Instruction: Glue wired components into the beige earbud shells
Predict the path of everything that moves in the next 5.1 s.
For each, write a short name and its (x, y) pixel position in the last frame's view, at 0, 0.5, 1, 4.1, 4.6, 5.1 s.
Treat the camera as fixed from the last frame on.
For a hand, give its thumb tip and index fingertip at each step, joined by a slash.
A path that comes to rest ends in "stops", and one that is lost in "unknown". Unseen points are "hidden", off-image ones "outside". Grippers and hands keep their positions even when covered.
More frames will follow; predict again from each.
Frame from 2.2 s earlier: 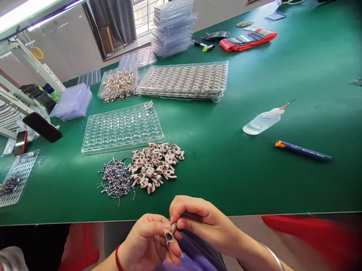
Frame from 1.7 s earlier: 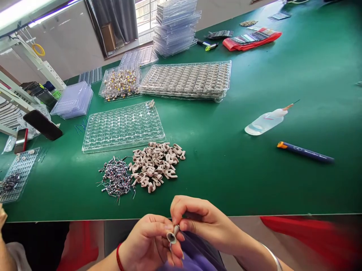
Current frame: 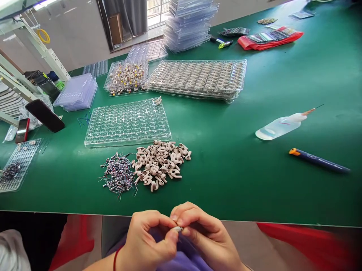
beige earbud shell: (177, 230) (177, 230) (177, 229) (157, 205) (157, 204) (170, 220)
clear glue bottle with needle tip: (281, 126) (281, 126) (281, 126) hidden (218, 205) (223, 175)
left hand: (177, 234)/(181, 234) (177, 233)/(181, 233) (176, 231)/(181, 232) (155, 207)/(158, 208) (155, 207)/(158, 210) (174, 222)/(171, 226)

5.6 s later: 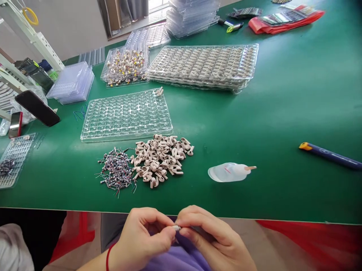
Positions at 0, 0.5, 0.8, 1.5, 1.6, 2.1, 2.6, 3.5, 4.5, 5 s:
beige earbud shell: (176, 228) (177, 230) (177, 231) (175, 225) (175, 225) (176, 226) (176, 226) (166, 218) (172, 221) (173, 218)
left hand: (178, 231)/(180, 236) (178, 232)/(182, 239) (179, 232)/(182, 239) (179, 226)/(178, 233) (179, 227)/(178, 233) (179, 228)/(180, 235) (180, 229)/(181, 237) (171, 215)/(173, 219) (174, 217)/(169, 220) (175, 223)/(170, 221)
right hand: (183, 228)/(179, 231) (181, 227)/(179, 231) (182, 231)/(180, 235) (189, 235)/(194, 235) (190, 235)/(194, 236) (191, 236)/(196, 239) (191, 236)/(194, 242) (190, 229)/(193, 228) (187, 228)/(194, 226) (188, 229)/(197, 227)

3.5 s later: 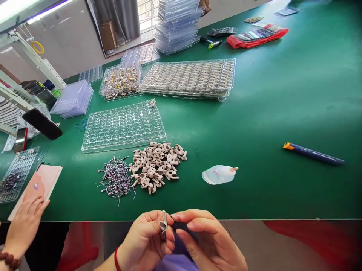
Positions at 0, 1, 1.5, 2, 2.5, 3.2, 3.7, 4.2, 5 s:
beige earbud shell: (163, 223) (168, 225) (170, 221) (172, 226) (173, 227) (162, 217) (153, 213) (149, 109) (152, 110)
left hand: (168, 220)/(171, 223) (170, 220)/(167, 225) (172, 227)/(169, 226) (171, 230)/(173, 229) (170, 231)/(173, 230) (159, 208)/(160, 207) (142, 200)/(144, 203) (114, 202)/(118, 197) (114, 203)/(118, 197)
right hand: (186, 232)/(187, 229) (183, 231)/(188, 228) (185, 232)/(191, 228) (185, 236)/(191, 231) (187, 238)/(189, 238) (174, 218)/(167, 203) (156, 206)/(152, 190) (149, 104)/(154, 102) unknown

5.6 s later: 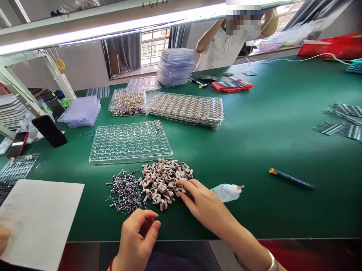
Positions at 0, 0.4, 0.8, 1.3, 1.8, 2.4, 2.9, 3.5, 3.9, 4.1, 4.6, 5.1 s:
beige earbud shell: (179, 190) (182, 203) (175, 214) (145, 231) (138, 239) (145, 233) (154, 237) (159, 242) (147, 234) (152, 228) (154, 229) (157, 233)
small wired component: hidden hidden hidden hidden (150, 218) (155, 224) (163, 234) (173, 248) (170, 242) (173, 242) (172, 236) (173, 239)
left hand: (157, 222)/(157, 220) (167, 221)/(167, 214) (172, 219)/(175, 214) (147, 233)/(146, 228) (145, 237)/(145, 240) (150, 230)/(151, 218) (167, 241)/(164, 233) (171, 249)/(168, 246) (159, 235)/(156, 237) (152, 227)/(151, 224) (157, 231)/(150, 223) (160, 237)/(156, 228)
right hand: (181, 190)/(176, 185) (183, 204)/(182, 202) (180, 214)/(178, 216) (162, 208)/(156, 210) (162, 212)/(148, 215) (162, 213)/(159, 223) (168, 234)/(168, 242) (176, 248)/(177, 250) (177, 245)/(179, 254) (181, 242)/(183, 252) (182, 239)/(182, 246) (182, 239)/(181, 249)

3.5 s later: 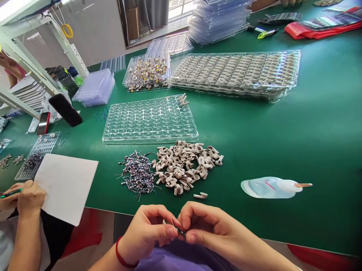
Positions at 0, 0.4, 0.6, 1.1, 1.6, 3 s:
beige earbud shell: (165, 223) (153, 214) (159, 210) (161, 210) (164, 214) (175, 217)
small wired component: (180, 230) (177, 225) (181, 225) (181, 220) (181, 222) (184, 221)
left hand: (177, 232)/(175, 227) (166, 218)/(162, 217) (159, 209)/(158, 205) (164, 213)/(158, 204) (167, 218)/(163, 209) (177, 226)/(175, 213)
right hand: (183, 233)/(185, 233) (185, 230)/(187, 237) (190, 228)/(192, 237) (193, 224)/(191, 231) (192, 224)/(190, 233) (188, 220)/(186, 224)

